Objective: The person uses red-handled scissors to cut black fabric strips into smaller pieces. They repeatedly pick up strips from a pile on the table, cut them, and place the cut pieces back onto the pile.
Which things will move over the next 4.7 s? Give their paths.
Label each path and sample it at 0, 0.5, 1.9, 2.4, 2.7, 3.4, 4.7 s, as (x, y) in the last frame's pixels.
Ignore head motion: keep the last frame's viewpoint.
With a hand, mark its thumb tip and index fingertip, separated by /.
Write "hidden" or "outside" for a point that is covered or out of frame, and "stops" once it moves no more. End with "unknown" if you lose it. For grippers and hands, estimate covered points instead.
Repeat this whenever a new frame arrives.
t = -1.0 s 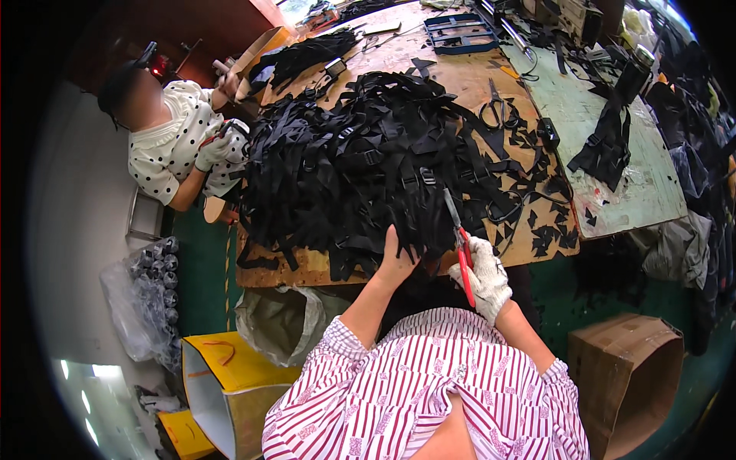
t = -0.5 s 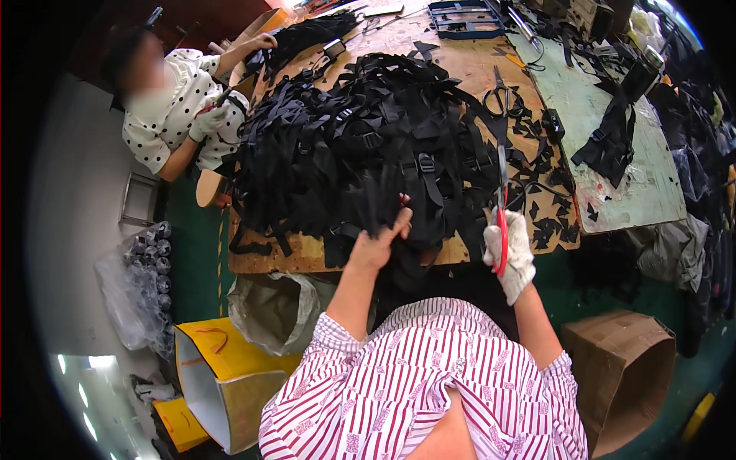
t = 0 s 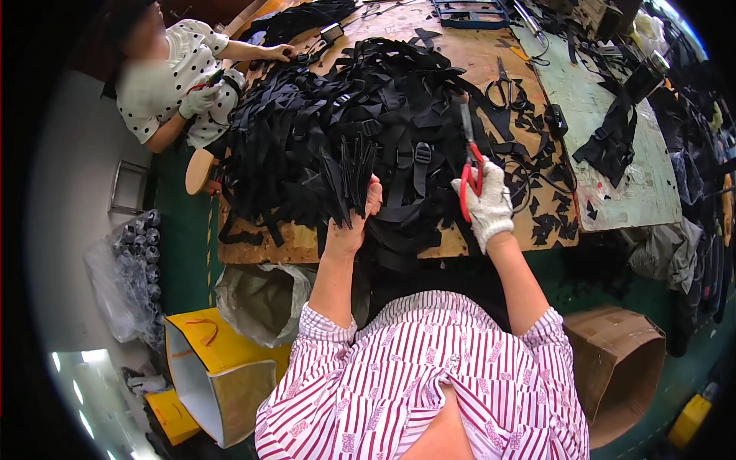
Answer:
red-handled scissors: (471, 154) (447, 169) (498, 196) (464, 214) (459, 213) (462, 206) (462, 217)
bundle of black fabric straps: (348, 184) (370, 192) (369, 171) (377, 174) (387, 182) (396, 195) (385, 192)
left hand: (375, 189)/(379, 179) (388, 200)/(385, 200) (404, 164)/(405, 170) (409, 172)/(408, 165) (415, 183)/(413, 174) (419, 208)/(418, 184) (411, 201)/(410, 178)
right hand: (458, 183)/(481, 162) (446, 198)/(461, 166) (469, 215)/(480, 199) (456, 253)/(484, 210) (452, 252)/(480, 208) (449, 241)/(470, 210) (453, 252)/(475, 218)

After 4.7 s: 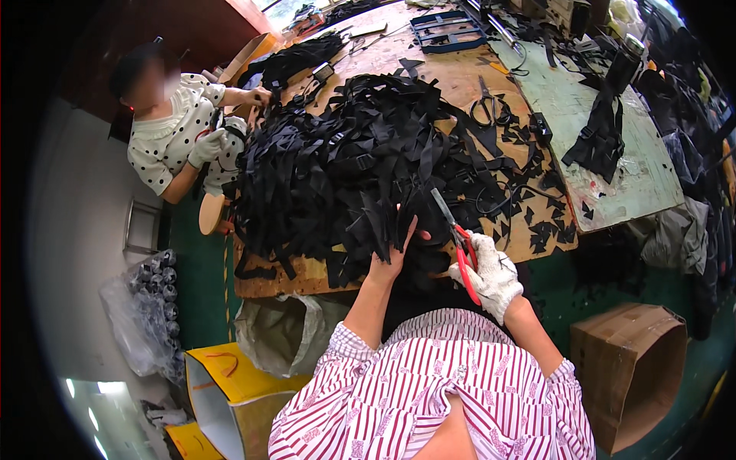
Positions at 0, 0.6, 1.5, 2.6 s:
red-handled scissors: (458, 237) (452, 233) (507, 230) (558, 238)
bundle of black fabric straps: (385, 221) (388, 218) (352, 187) (271, 31)
left hand: (411, 226)/(408, 205) (413, 226)/(410, 214) (366, 186)/(353, 160) outside
right hand: (453, 271)/(471, 236) (445, 269)/(465, 234) (492, 245)/(503, 236) (542, 247)/(549, 238)

